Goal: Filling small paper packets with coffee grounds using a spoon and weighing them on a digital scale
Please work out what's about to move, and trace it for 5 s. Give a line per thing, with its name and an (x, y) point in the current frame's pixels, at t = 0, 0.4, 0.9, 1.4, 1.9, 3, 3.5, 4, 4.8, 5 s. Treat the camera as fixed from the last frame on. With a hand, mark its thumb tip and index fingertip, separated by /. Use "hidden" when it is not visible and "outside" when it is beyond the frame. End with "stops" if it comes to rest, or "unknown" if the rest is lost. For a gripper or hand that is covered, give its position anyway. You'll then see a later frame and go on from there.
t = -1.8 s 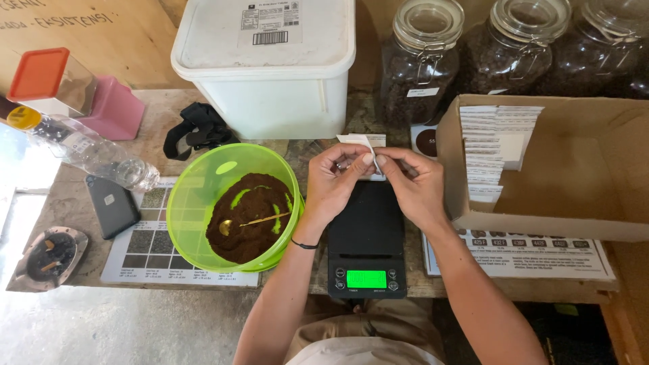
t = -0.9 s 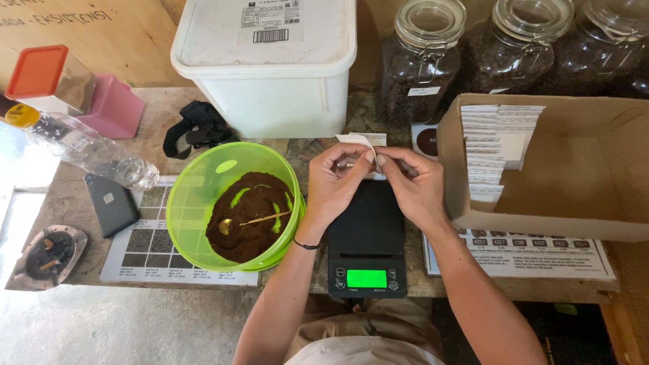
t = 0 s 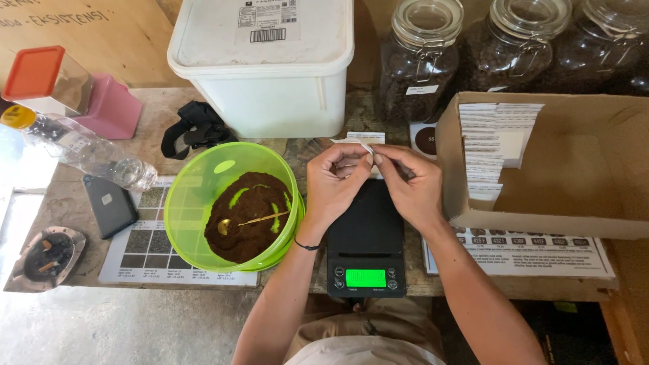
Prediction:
left hand: (370, 156)/(367, 149) (372, 156)/(368, 149) (373, 154)/(376, 141) (374, 156)/(377, 139) (376, 158)/(379, 142) (359, 149)/(364, 144) (367, 151)/(369, 149) (368, 155)/(369, 151) (370, 153)/(370, 153) (373, 156)/(373, 154)
right hand: (379, 155)/(372, 147) (380, 155)/(373, 148) (386, 154)/(384, 151) (385, 149)/(381, 154) (383, 149)/(380, 154) (369, 161)/(369, 137) (377, 157)/(372, 144) (380, 156)/(372, 145) (374, 164)/(375, 144) (370, 170)/(378, 141)

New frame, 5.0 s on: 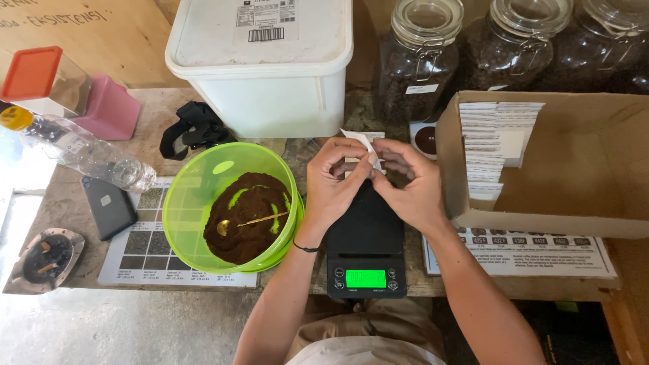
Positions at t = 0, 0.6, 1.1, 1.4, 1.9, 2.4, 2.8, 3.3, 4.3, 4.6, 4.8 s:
white paper packet: (366, 151) (369, 151) (366, 145) (369, 146) (378, 164) (356, 195) (353, 217) (329, 259) (224, 321) (245, 314) (247, 314)
left hand: (373, 156)/(373, 154) (372, 156)/(372, 159) (372, 157)/(371, 165) (375, 164)/(375, 170) (365, 181)/(385, 128) (372, 210)/(357, 171) (365, 235)/(346, 180) (346, 280)/(334, 232) (249, 321)/(220, 292) (258, 308)/(226, 289) (260, 339)/(237, 288)
right hand: (370, 171)/(378, 141) (392, 154)/(388, 156) (384, 157)/(372, 152) (384, 163)/(375, 161) (392, 165)/(385, 175) (353, 221)/(367, 212) (354, 232)/(376, 231) (336, 280)/(353, 270) (240, 343)/(224, 316) (257, 346)/(256, 321) (263, 344)/(262, 321)

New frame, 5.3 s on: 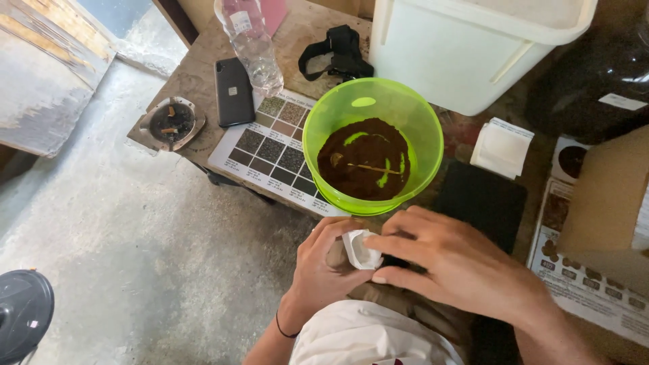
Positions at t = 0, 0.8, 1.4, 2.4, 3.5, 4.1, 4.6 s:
white paper packet: (362, 249) (330, 224) (335, 225) (320, 208) (316, 179) (312, 193) (313, 188)
small gold spoon: (366, 167) (365, 167) (362, 163) (355, 163) (339, 160) (375, 156) (381, 127)
left hand: (384, 263)/(362, 226) (346, 236)/(327, 205) (352, 235)/(334, 205) (339, 221)/(313, 187) (345, 185)/(310, 161) (340, 198)/(307, 178) (339, 191)/(306, 171)
right hand: (376, 275)/(363, 245) (395, 165)/(405, 167) (384, 179)/(402, 167) (349, 146)/(355, 156) (352, 158)/(341, 154) (370, 140)/(372, 151) (392, 86)/(388, 102)

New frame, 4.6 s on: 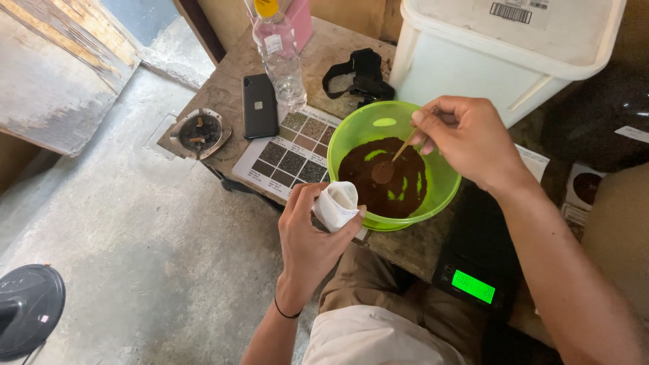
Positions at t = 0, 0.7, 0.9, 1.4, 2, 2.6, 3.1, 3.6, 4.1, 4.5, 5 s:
white paper packet: (337, 205) (339, 204) (338, 207) (337, 212) (341, 212) (343, 213) (338, 220) (357, 234) (379, 250) (411, 265) (493, 247)
small gold spoon: (402, 150) (355, 203) (379, 162) (370, 174) (401, 140) (360, 213) (405, 144) (398, 191) (394, 201) stops
left hand: (362, 210)/(331, 189) (361, 213)/(335, 193) (364, 209)/(334, 196) (362, 217)/(332, 196) (365, 218)/(334, 197) (363, 221)/(337, 199) (364, 221)/(334, 204) (382, 236)/(354, 219) (403, 252)/(375, 233) (435, 262)/(404, 245) (501, 261)/(475, 219)
right hand: (415, 114)/(411, 128) (375, 194)/(354, 197) (399, 147)/(389, 148) (374, 159)/(368, 169) (419, 105)/(413, 119) (397, 205)/(367, 217) (412, 134)/(410, 137) (404, 172)/(404, 191) (407, 189)/(412, 208) (444, 210)/(442, 212) (497, 251)/(496, 237)

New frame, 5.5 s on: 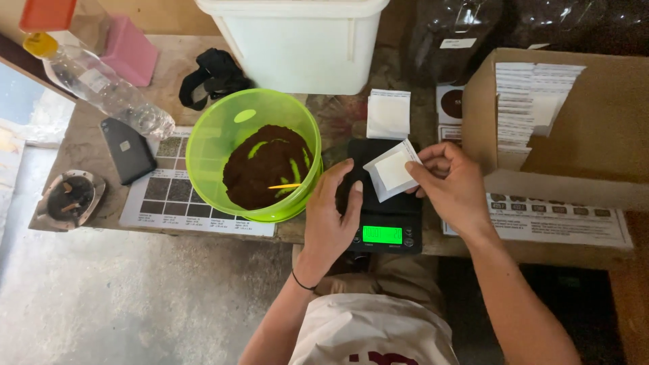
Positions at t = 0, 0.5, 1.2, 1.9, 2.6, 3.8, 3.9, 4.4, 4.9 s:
white paper packet: (393, 169) (395, 176) (398, 175) (398, 175) (398, 175) (314, 228) (295, 240) (251, 247) (237, 246)
small gold spoon: (282, 187) (282, 187) (282, 187) (282, 187) (282, 187) (282, 187) (282, 187) (282, 187) (263, 175)
left hand: (358, 185)/(352, 163) (351, 183)/(349, 161) (350, 183)/(347, 161) (359, 184)/(357, 168) (379, 189)/(373, 179) (339, 247)/(313, 201) (330, 249)/(300, 215) (283, 252)/(250, 231) (269, 249)/(234, 228)
right hand: (411, 166)/(420, 161) (415, 173)/(427, 174) (444, 168)/(436, 185) (441, 168)/(435, 171) (439, 170)/(434, 167) (313, 227)/(301, 193) (293, 217)/(286, 183) (258, 168)/(271, 177) (265, 169)/(268, 172)

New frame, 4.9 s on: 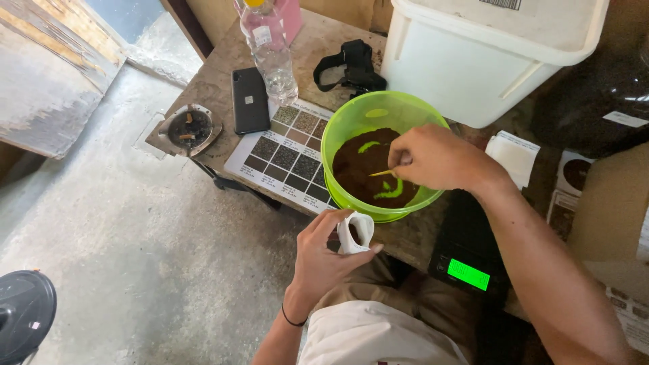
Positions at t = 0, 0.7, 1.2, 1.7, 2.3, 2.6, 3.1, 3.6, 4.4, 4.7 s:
white paper packet: (355, 232) (343, 223) (336, 216) (336, 216) (334, 217) (338, 215) (342, 218) (344, 219) stops
small gold spoon: (382, 173) (383, 147) (380, 154) (381, 153) (375, 151) (394, 143) (397, 145) (399, 148) (376, 196) (401, 161)
left hand: (379, 246)/(355, 214) (367, 237)/(339, 208) (363, 228)/(331, 204) (363, 227)/(331, 203) (360, 229)/(329, 203) (364, 226)/(333, 203) (367, 229)/(337, 206) (369, 231)/(341, 209) (369, 227)/(340, 207) (371, 233)/(341, 210)
right hand: (396, 170)/(394, 174) (398, 127)/(388, 130) (411, 136)/(400, 138) (402, 142)/(390, 146) (389, 137)/(380, 140) (424, 128)/(412, 127) (418, 132)/(407, 132) (427, 133)/(413, 134) (410, 188)/(390, 189) (411, 159)/(407, 151)

